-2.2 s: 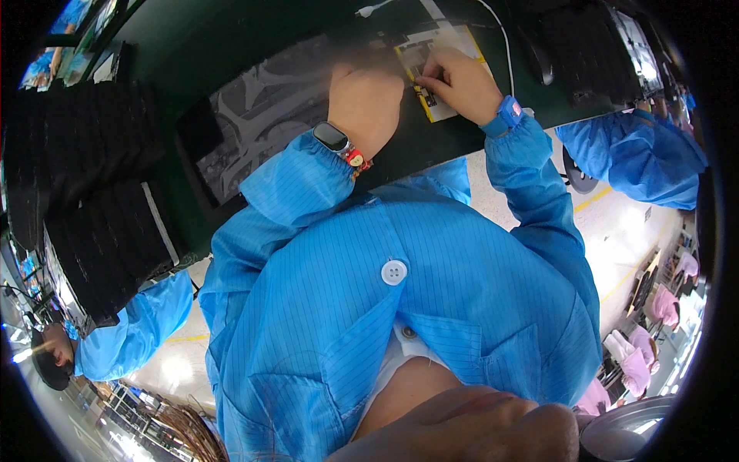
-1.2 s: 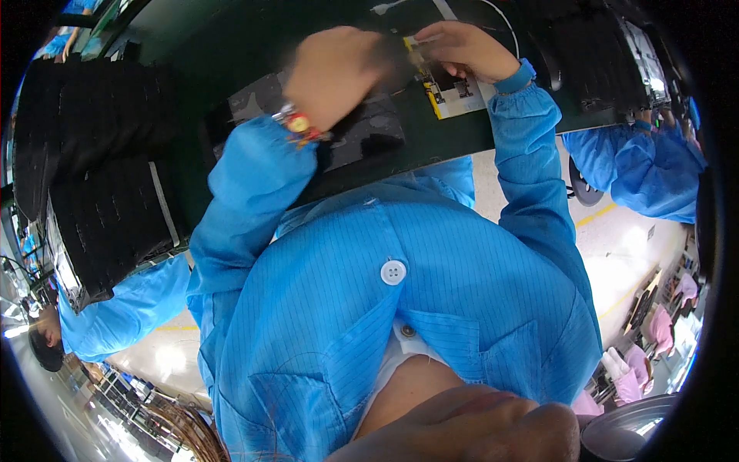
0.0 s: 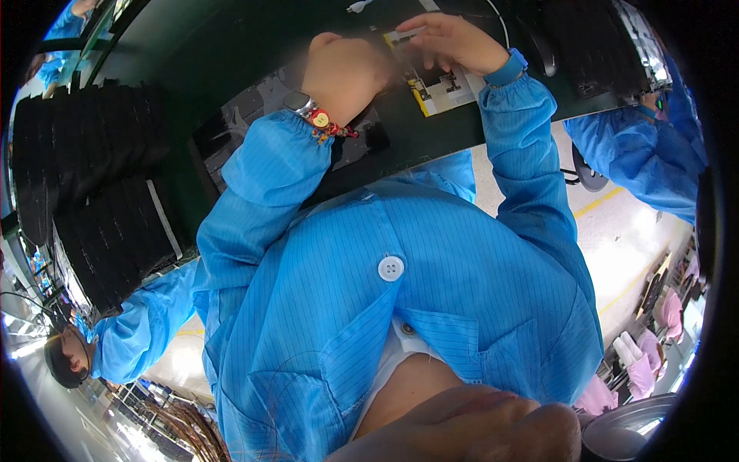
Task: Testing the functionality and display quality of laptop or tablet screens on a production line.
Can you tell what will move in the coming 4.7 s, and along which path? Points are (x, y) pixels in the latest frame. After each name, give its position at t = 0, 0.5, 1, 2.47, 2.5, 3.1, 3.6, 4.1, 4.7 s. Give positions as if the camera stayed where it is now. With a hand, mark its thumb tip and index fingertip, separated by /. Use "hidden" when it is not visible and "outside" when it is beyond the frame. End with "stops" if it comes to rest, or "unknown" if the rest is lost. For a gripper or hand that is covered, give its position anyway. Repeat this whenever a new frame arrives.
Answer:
black tablet display panel: (268, 104) (268, 104) (268, 104) (268, 104) (268, 104) (294, 134) (289, 123) (296, 98) (286, 93)
clear protective film: (268, 104) (268, 104) (268, 104) (268, 104) (268, 104) (294, 134) (289, 123) (296, 98) (286, 93)
left hand: (383, 74)/(379, 65) (383, 75)/(382, 65) (383, 76)/(383, 65) (383, 84)/(386, 57) (375, 89)/(379, 56) (228, 160)/(200, 146) (181, 127)/(206, 108) (191, 97)/(227, 87) (180, 103)/(219, 83)
right hand: (415, 42)/(399, 32) (415, 43)/(399, 33) (414, 43)/(400, 33) (425, 82)/(410, 71) (424, 81)/(409, 70) (455, 47)/(436, 25) (433, 64)/(426, 37) (304, 178)/(320, 156) (288, 179)/(290, 168)

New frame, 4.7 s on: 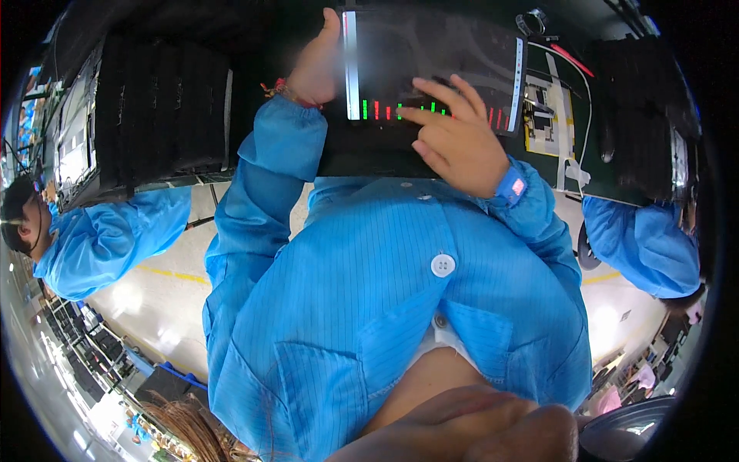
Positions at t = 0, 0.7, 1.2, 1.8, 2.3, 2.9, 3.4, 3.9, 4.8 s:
clear protective film: (433, 69) (453, 66) (439, 76) (436, 66) (436, 94) (440, 108) (440, 111) (435, 105) (423, 120)
left hand: (326, 12)/(364, 23) (340, 20)/(370, 21) (348, 12)/(371, 21) (320, 10)/(362, 19) (328, 25)/(366, 26) (372, 48)/(367, 38) (365, 46)/(365, 34) (364, 46)/(369, 37) (331, 13)/(369, 23)
right hand: (419, 141)/(424, 133) (361, 75)/(343, 62) (508, 96)/(501, 51) outside (442, 153)/(447, 143) (462, 63)/(459, 27) (472, 74)/(480, 51) (421, 101)/(433, 64) (462, 117)/(450, 102)

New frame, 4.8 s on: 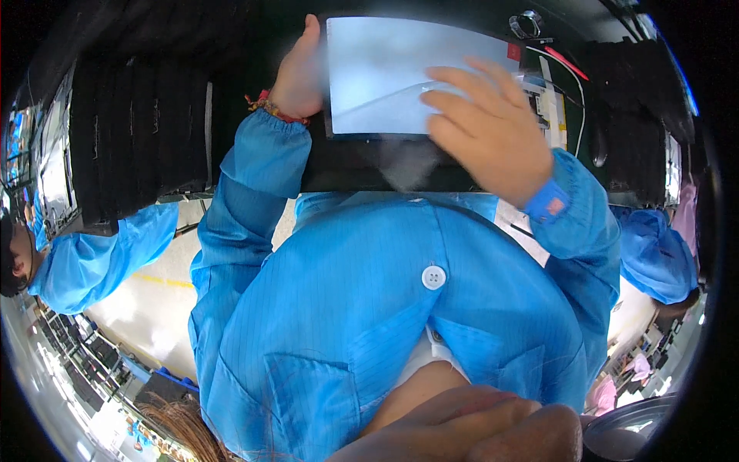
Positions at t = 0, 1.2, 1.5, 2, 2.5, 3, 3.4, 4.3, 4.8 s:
black tablet display panel: (421, 79) (422, 79) (422, 77) (420, 77) (417, 78) (420, 80) (413, 74) (381, 64) (382, 62)
clear protective film: (410, 129) (435, 120) (426, 110) (420, 77) (417, 78) (420, 80) (413, 74) (381, 64) (382, 62)
left hand: (312, 18)/(352, 27) (308, 19)/(344, 23) (309, 19)/(344, 23) (308, 21)/(343, 25) (304, 19)/(342, 24) (308, 17)/(344, 23) (299, 15)/(339, 21) (272, 20)/(309, 21) (272, 19)/(309, 20)
right hand: (451, 132)/(439, 117) (469, 139)/(461, 123) (435, 141)/(422, 120) (430, 116)/(416, 90) (511, 146)/(506, 141) (448, 153)/(447, 145) (532, 81)/(530, 75) (513, 87)/(507, 75) (512, 84)/(519, 79)

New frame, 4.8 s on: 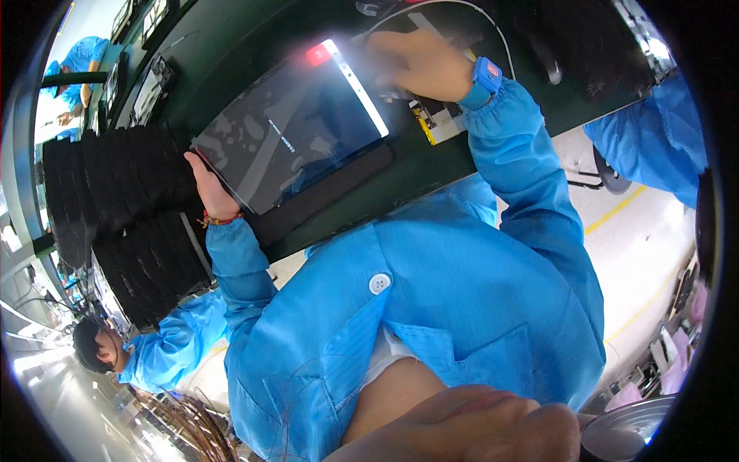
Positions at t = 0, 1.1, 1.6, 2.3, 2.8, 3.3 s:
left hand: (188, 154)/(217, 132) (198, 143)/(232, 125) (198, 142)/(232, 124) (193, 150)/(224, 129) stops
right hand: (381, 77)/(383, 67) (531, 42)/(531, 24) (476, 47)/(465, 24) (383, 86)/(381, 68) (384, 75)/(384, 75) (379, 81)/(381, 81)

